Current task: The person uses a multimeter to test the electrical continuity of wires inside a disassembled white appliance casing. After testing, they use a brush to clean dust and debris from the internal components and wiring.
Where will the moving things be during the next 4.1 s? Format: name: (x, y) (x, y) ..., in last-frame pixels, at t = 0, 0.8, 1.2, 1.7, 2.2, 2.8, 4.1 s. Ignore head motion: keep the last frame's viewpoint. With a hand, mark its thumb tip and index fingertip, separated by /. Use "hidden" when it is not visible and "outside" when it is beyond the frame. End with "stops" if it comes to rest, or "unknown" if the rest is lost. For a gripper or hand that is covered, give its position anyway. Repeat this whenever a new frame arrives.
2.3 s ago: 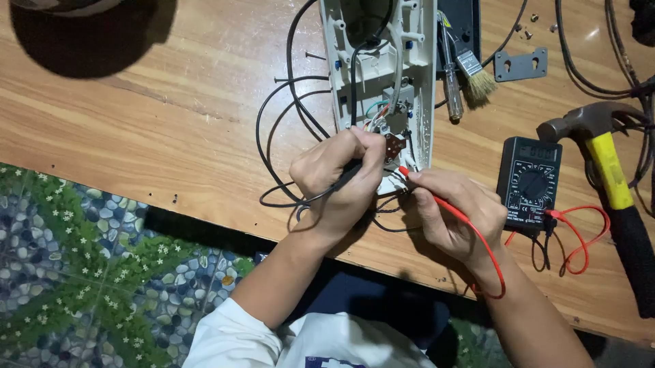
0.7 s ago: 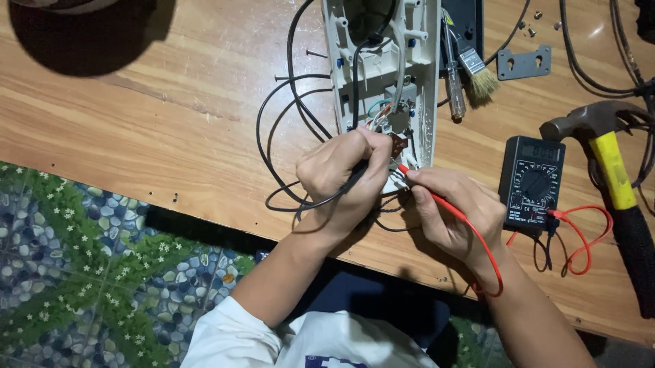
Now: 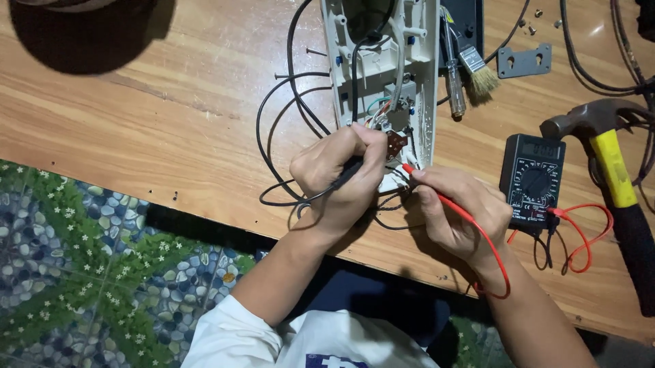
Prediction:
left hand: (357, 116)/(353, 171) (365, 119)/(358, 169) (375, 120)/(364, 171) (360, 119)/(358, 171) stops

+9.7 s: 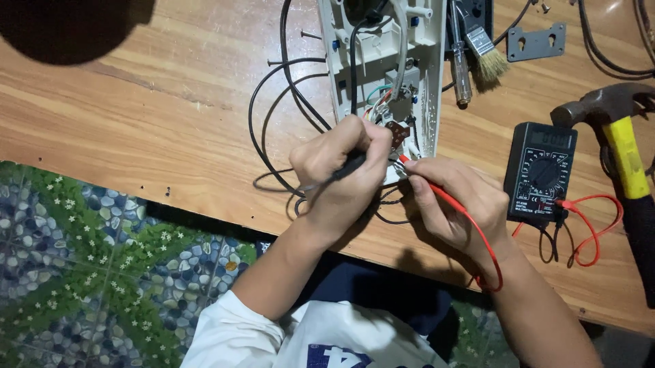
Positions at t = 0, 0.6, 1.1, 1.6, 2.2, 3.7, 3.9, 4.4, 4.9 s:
red multimeter probe: (434, 187) (456, 189) (443, 181) stops
black multimeter probe: (350, 166) (332, 204) (332, 221) (346, 219) (339, 200) (337, 196) stops
left hand: (368, 115)/(360, 164) (336, 149)/(340, 201) (332, 167)/(339, 219) (350, 170)/(353, 217) (352, 145)/(350, 193) (348, 140)/(351, 189) stops
right hand: (415, 175)/(411, 170) (437, 174)/(433, 166) (423, 169)/(420, 158) (421, 170)/(419, 160) (422, 168)/(418, 158) (424, 167)/(419, 155) (422, 165)/(417, 154) stops

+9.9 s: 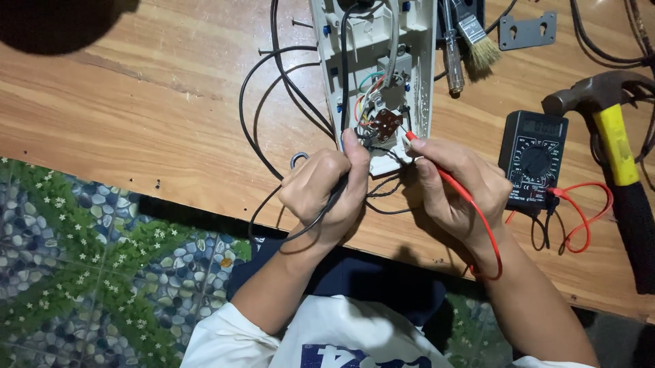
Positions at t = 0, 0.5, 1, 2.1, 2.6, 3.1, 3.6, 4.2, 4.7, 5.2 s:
red multimeter probe: (440, 170) (439, 169) (438, 170) (438, 168) (437, 171) (430, 176) (427, 178) (432, 184) (439, 195) (636, 198)
black multimeter probe: (340, 183) (343, 182) (341, 183) (339, 183) (338, 184) (335, 180) (334, 177) (349, 205) (369, 198) (579, 189)
left hand: (346, 126)/(349, 179) (350, 127)/(352, 177) (347, 126)/(351, 179) (347, 125)/(349, 179) (349, 126)/(351, 177) (347, 124)/(349, 175) (353, 120)/(352, 171) (386, 153)/(372, 194) (396, 180)/(378, 184) (351, 250)/(343, 256)
right hand: (420, 157)/(415, 146) (420, 156)/(415, 148) (419, 157)/(414, 148) (419, 156)/(415, 145) (420, 156)/(413, 146) (412, 166)/(406, 157) (413, 168)/(408, 159) (412, 172)/(403, 159) (404, 172)/(403, 170) (601, 190)/(605, 177)

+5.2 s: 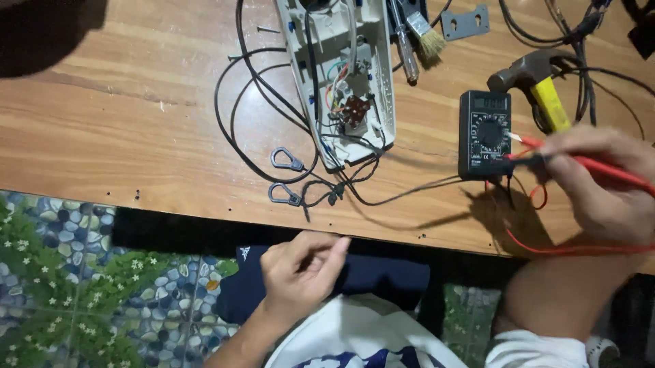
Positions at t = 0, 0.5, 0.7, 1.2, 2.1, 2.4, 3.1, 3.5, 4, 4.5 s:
red multimeter probe: (578, 160) (626, 116) (640, 111) (572, 114) (584, 131) stops
black multimeter probe: (532, 159) (640, 77) (650, 70) (542, 72) (562, 81) stops
black multimeter's rotary dial: (490, 134) (490, 134) (490, 134) (490, 134) (490, 134) (482, 137) (489, 144) (486, 145) (490, 148) (490, 148)
left hand: (341, 241)/(334, 247) (280, 237)/(281, 250) (274, 237)/(276, 250) (258, 246)/(261, 264) (286, 244)/(271, 236) (276, 244)/(259, 246) (272, 235)/(267, 253) (270, 228)/(266, 244) (269, 228)/(263, 231) (252, 237)/(253, 248)
right hand: (552, 161)/(553, 150) (652, 106)/(635, 108) outside/(640, 99) (547, 115)/(564, 93) (504, 136)/(516, 126) (482, 136)/(494, 133) (484, 144)/(494, 135) (486, 145)/(489, 142) (501, 148)/(509, 141) outside

